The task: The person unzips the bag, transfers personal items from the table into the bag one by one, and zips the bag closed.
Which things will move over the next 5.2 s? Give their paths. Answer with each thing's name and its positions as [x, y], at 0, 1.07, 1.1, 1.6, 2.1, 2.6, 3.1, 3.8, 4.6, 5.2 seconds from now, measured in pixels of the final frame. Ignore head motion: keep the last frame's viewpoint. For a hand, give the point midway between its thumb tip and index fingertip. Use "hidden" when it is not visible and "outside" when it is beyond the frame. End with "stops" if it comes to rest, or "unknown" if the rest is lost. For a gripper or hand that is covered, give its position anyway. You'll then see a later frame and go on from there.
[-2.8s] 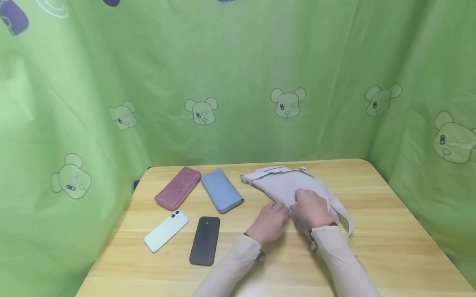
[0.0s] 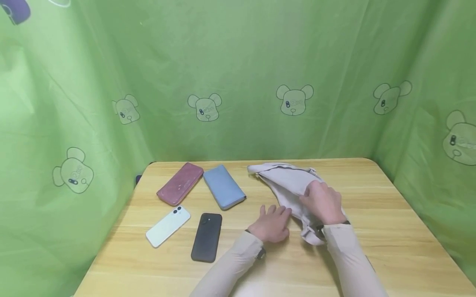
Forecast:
left hand: [300, 219] [233, 175] [228, 174] [182, 172] [177, 187] [178, 191] [183, 194] [183, 189] [187, 188] [187, 183]

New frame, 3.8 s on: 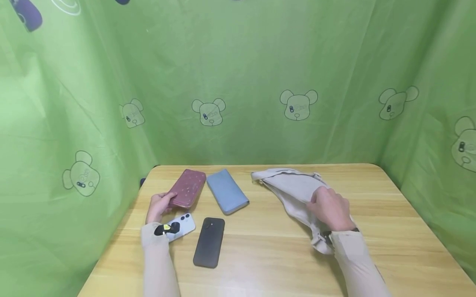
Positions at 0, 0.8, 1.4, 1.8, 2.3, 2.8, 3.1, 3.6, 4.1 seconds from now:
maroon wallet: [187, 189] [188, 187] [190, 183] [198, 176] [214, 174] [229, 179] [237, 184] [251, 193] [257, 202]
left hand: [187, 193] [190, 191] [191, 187] [198, 182] [211, 181] [226, 185] [233, 188] [247, 196] [252, 202]

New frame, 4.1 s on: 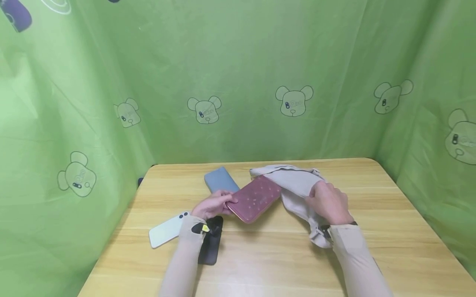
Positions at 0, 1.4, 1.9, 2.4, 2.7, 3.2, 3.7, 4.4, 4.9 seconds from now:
maroon wallet: [254, 199] [273, 194] [280, 193] [281, 196] [281, 197] [282, 200] stops
left hand: [250, 199] [275, 198] [284, 197] [286, 199] [291, 203] [295, 206] [293, 207] [290, 203] [291, 202]
right hand: [320, 201] [315, 202] [312, 201] [309, 202] [309, 203] [308, 206] [310, 204] [308, 202] [309, 200]

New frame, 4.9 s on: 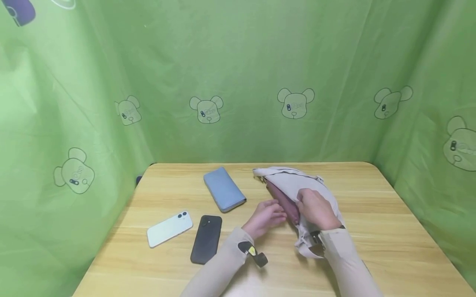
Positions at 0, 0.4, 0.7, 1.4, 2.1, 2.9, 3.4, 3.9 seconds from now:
maroon wallet: [284, 202] [284, 201] [284, 201] [285, 201] [286, 200] [287, 199] [294, 203] [294, 203]
left hand: [291, 204] [292, 203] [293, 203] [297, 206] [302, 207] stops

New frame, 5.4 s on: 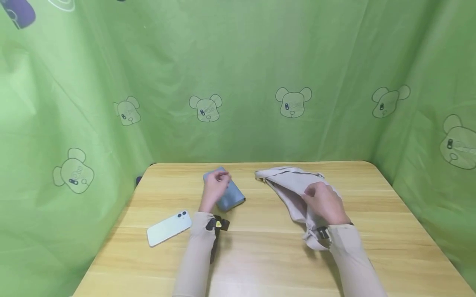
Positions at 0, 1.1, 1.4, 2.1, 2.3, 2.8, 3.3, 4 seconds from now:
left hand: [241, 174] [231, 194] [230, 194] [224, 187] [228, 189] [229, 187] [232, 186] [240, 186]

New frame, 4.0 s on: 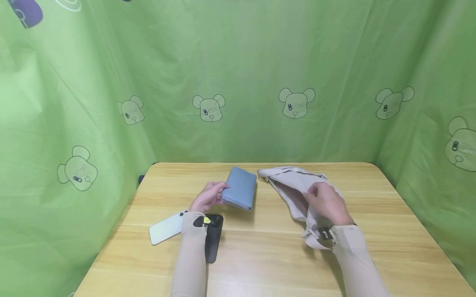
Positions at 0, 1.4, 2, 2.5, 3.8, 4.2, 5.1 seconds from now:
light blue wallet: [240, 188] [267, 197] [278, 194] [280, 194] [282, 191] [283, 193] [290, 198]
left hand: [242, 186] [268, 195] [280, 195] [282, 195] [286, 193] [289, 192] [295, 200]

